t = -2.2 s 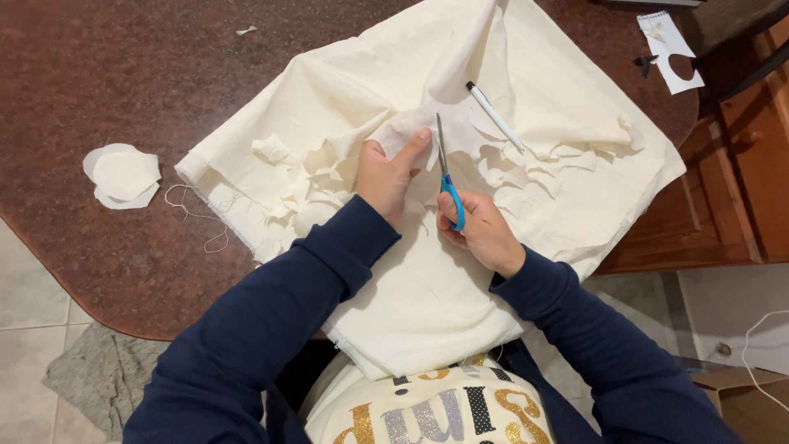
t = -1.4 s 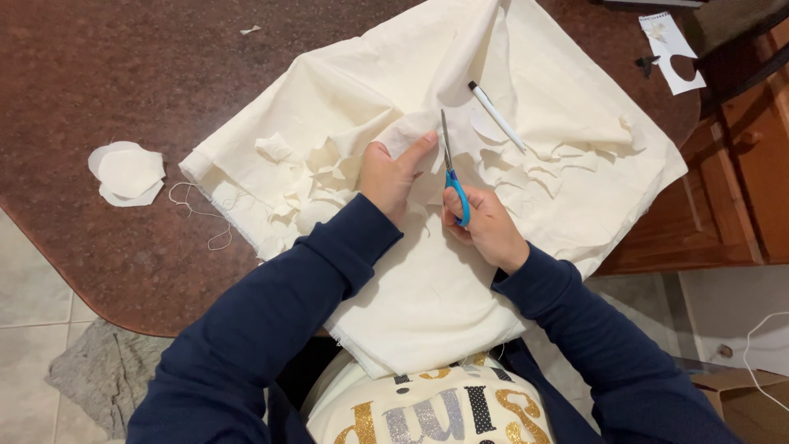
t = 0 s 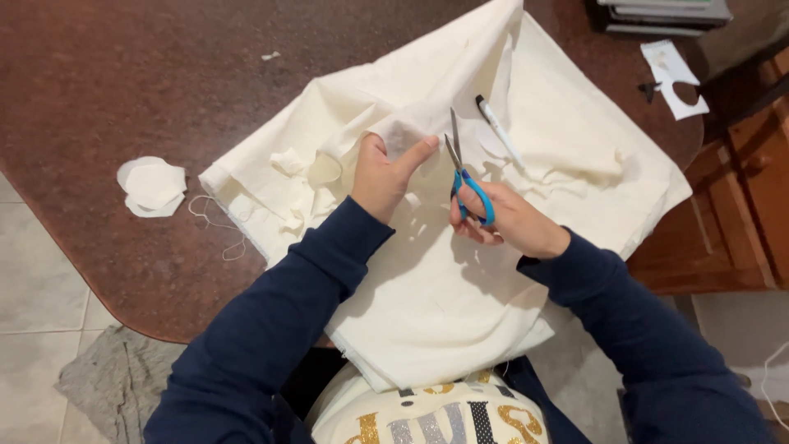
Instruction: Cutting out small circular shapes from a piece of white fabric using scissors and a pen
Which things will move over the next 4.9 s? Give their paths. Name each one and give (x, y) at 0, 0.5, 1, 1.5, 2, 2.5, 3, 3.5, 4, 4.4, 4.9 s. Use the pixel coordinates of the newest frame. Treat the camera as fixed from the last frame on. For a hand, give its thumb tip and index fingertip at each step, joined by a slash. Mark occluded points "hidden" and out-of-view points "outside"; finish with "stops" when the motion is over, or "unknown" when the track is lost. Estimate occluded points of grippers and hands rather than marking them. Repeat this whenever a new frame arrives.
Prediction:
blue-handled scissors: (462, 175) (435, 159) (439, 160) (441, 159) (440, 158) (449, 146) (458, 145) stops
large white fabric sheet: (438, 203) (453, 202) (453, 192) stops
left hand: (443, 129)/(411, 140) (417, 131)/(381, 148) (425, 132)/(389, 152) (440, 112)/(400, 136) (419, 123)/(392, 138) (415, 117)/(374, 72) (426, 126)/(402, 66) (432, 132)/(412, 72) (429, 132)/(409, 74) stops
right hand: (460, 186)/(456, 221) (428, 169)/(421, 197) (433, 172)/(430, 201) (434, 173)/(439, 202) (432, 174)/(446, 202) (442, 162)/(457, 191) (463, 162)/(467, 191) (462, 158)/(456, 189) (457, 161)/(459, 190) (454, 161)/(460, 189) (457, 162)/(471, 187)

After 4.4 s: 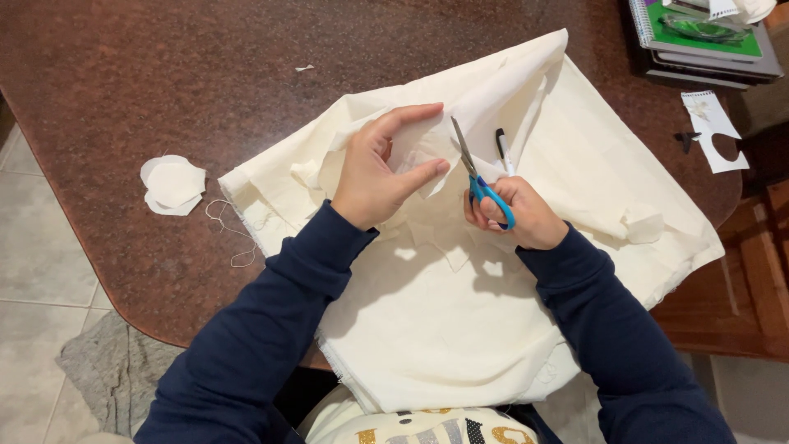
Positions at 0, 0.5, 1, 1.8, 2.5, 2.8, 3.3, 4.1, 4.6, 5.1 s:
blue-handled scissors: (476, 181) (479, 183) (486, 188) (485, 191) (482, 194) (484, 193) (481, 195) (476, 200) stops
small round white fabric cutout: (428, 158) (427, 158) (426, 162) (430, 170) (433, 179) (433, 176) (430, 187) (433, 201) stops
left hand: (450, 163)/(436, 104) (447, 164)/(436, 105) (443, 170)/(440, 108) (448, 179)/(450, 117) (452, 192)/(457, 130) (450, 188)/(455, 125) (447, 175)/(451, 138) (452, 186)/(457, 144) (454, 184)/(456, 130) (454, 190)/(461, 133)
right hand: (474, 195)/(478, 223) (478, 196)/(489, 222) (493, 208)/(507, 225) (489, 213)/(501, 228) (487, 215)/(498, 231) (490, 214)/(503, 229) (484, 219)/(497, 232) (478, 221)/(493, 233) stops

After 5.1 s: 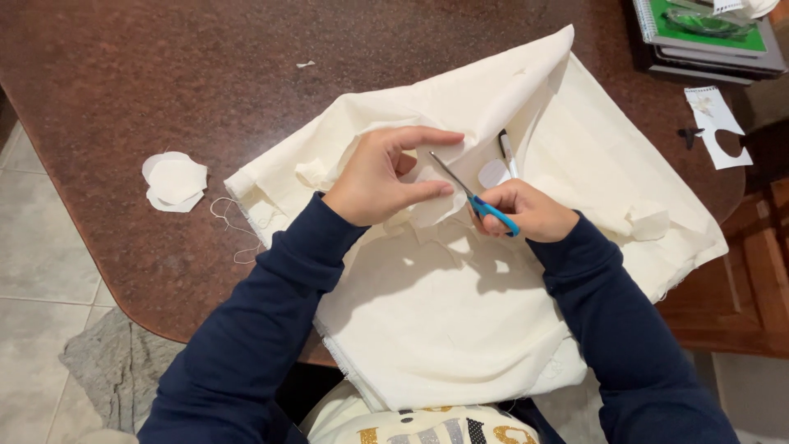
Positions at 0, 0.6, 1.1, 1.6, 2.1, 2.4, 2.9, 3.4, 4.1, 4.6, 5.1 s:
blue-handled scissors: (473, 199) (478, 215) (476, 192) (470, 208) (471, 216) (474, 229) (511, 177) (500, 178) (499, 197) (466, 195) (470, 189)
large white fabric sheet: (466, 231) (466, 236) (469, 232) (466, 236) (464, 234) (462, 239) (479, 231) (494, 237) (493, 237) (472, 232) (472, 230)
small round white fabric cutout: (435, 203) (426, 227) (437, 191) (431, 216) (424, 229) (415, 242) (467, 167) (456, 159) (453, 170) (416, 155) (416, 164)
left hand: (456, 187)/(463, 130) (442, 215)/(465, 168) (459, 176)/(461, 133) (450, 206)/(466, 167) (443, 221)/(465, 180) (434, 235)/(463, 198) (434, 144)/(433, 106) (457, 162)/(456, 117) (468, 180)/(445, 129) (426, 151)/(412, 117) (434, 157)/(430, 127)
right hand: (478, 223)/(495, 234) (485, 241)/(510, 241) (475, 218)/(494, 229) (472, 233)/(482, 236) (476, 243)/(495, 247) (485, 260)/(512, 254) (530, 191)/(525, 220) (523, 194)/(512, 221) (516, 225)/(500, 232) (469, 211)/(479, 231) (475, 203)/(483, 227)

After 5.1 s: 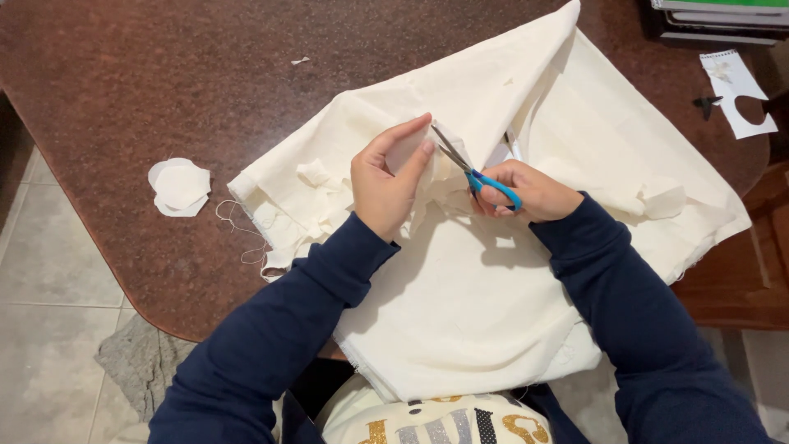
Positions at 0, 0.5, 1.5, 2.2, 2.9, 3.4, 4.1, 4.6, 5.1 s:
blue-handled scissors: (472, 174) (469, 172) (481, 178) (488, 179) (486, 189) (491, 189) (483, 197) stops
small round white fabric cutout: (413, 153) (416, 166) (429, 171) (431, 173) (432, 189) (426, 187) (433, 205) (434, 209) (434, 216)
left hand: (431, 144)/(425, 114) (439, 150)/(419, 109) (454, 167)/(434, 113) (456, 171)/(459, 133) (455, 190)/(470, 152) (450, 189)/(465, 155) (450, 190)/(459, 162) (453, 196)/(462, 164) (452, 205)/(463, 174)
right hand: (477, 188)/(488, 213) (468, 190)/(479, 206) (480, 200)/(501, 201) (490, 206)/(516, 204) (488, 216)/(517, 211) (493, 216)/(525, 210) (485, 224)/(512, 218) (486, 226)/(514, 220) (488, 230)/(514, 224)

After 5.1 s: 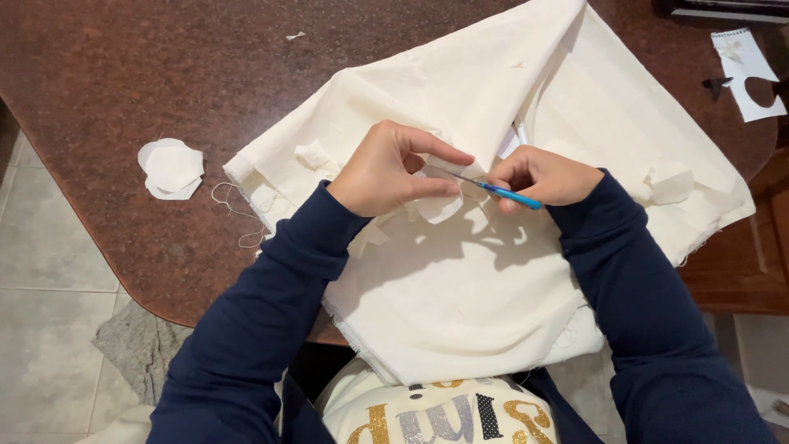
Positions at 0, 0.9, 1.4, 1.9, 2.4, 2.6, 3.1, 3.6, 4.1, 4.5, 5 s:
blue-handled scissors: (488, 186) (486, 187) (486, 189) (482, 190) (479, 191) (476, 192) (574, 103) (542, 101) (731, 69) (672, 165) (575, 128)
large white fabric sheet: (475, 206) (478, 206) (479, 207) (480, 207) (480, 208) (480, 208) (485, 202) (478, 212) (485, 206) (491, 194) (488, 189)
small round white fabric cutout: (439, 200) (448, 199) (448, 205) (448, 208) (449, 209) (449, 210) (449, 210) (262, 165) (182, 168) stops
left hand: (457, 189)/(469, 157) (453, 185)/(463, 159) (453, 194)/(464, 163) (456, 202)/(467, 163) (457, 201)/(468, 161) (458, 203)/(468, 161) (455, 199)/(468, 153) (290, 165)/(275, 135) (254, 210)/(240, 178) (395, 296)/(386, 242) (456, 129)/(429, 114)
right hand: (493, 215)/(519, 208) (493, 216)/(520, 209) (495, 218)/(521, 210) (492, 219)/(516, 212) (485, 219)/(510, 213) (482, 220)/(507, 215) (602, 130)/(549, 159) (545, 89)/(509, 133) (688, 84)/(625, 107) (644, 172)/(631, 187) (547, 148)/(563, 135)

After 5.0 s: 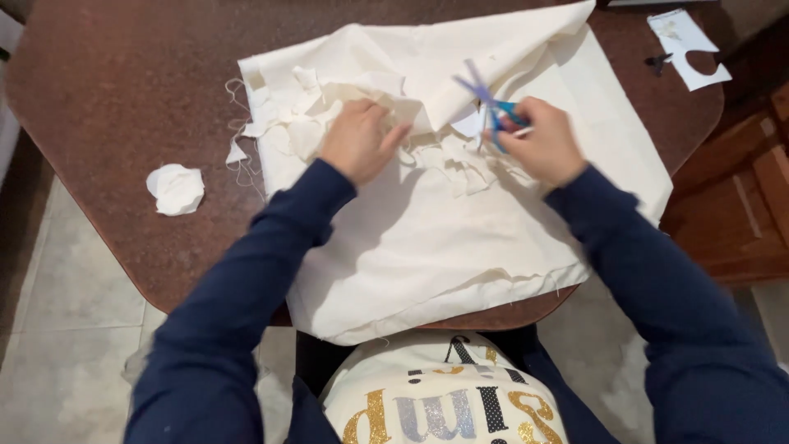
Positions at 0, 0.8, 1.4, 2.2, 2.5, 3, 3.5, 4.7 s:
blue-handled scissors: (492, 107) (494, 103) (583, 113) (572, 96) stops
white pen with black cap: (481, 123) (481, 123) (481, 123) (504, 117) (512, 145) (486, 156) (558, 169) (460, 212)
large white fabric sheet: (450, 179) (443, 171) (434, 174) (434, 177) (436, 178) (433, 167) (437, 166) (429, 170)
round white paper template: (469, 125) (469, 125) (469, 125) (462, 124) (456, 174) (435, 227) stops
left hand: (410, 127)/(387, 118) (428, 124)/(414, 114) (382, 82)/(387, 82) (385, 76)/(389, 92) (385, 75)/(389, 93) (371, 57)/(374, 74) (453, 154)/(443, 138) (427, 198)/(431, 190)
right hand: (497, 136)/(509, 123) (497, 140)/(513, 132) (589, 129)/(610, 135) (476, 107)/(474, 96) (461, 156)/(466, 137) (472, 148)/(480, 139) (558, 153)/(545, 146) (431, 231)/(438, 195)

